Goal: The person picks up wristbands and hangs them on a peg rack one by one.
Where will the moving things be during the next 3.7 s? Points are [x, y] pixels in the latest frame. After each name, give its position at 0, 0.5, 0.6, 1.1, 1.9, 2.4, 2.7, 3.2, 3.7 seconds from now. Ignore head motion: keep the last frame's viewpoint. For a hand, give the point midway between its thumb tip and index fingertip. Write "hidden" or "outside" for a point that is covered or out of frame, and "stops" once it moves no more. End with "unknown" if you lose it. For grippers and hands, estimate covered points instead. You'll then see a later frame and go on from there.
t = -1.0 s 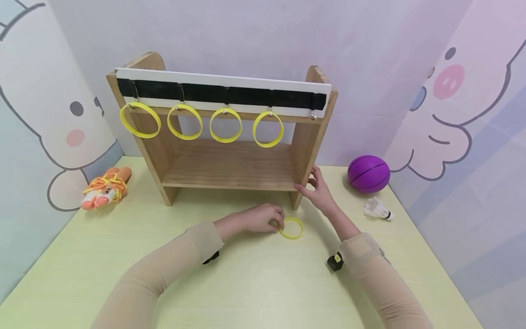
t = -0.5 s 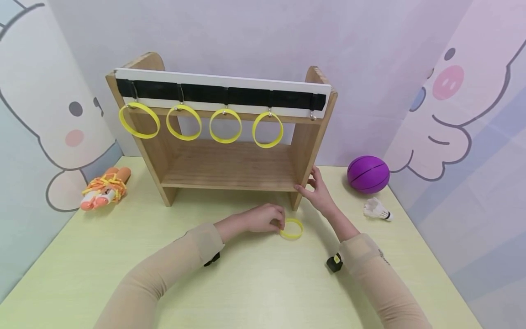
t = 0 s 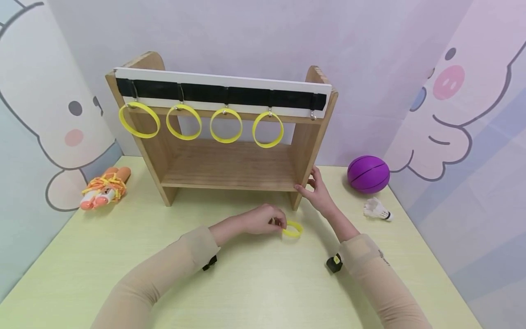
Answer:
yellow wristband: [291, 228] [289, 230] [289, 229] [294, 223] [305, 190] [310, 154] [309, 132] [305, 127] [304, 132]
left hand: [284, 234] [285, 235] [285, 233] [287, 223] [292, 189] [295, 159] [295, 140] [296, 137] [293, 143]

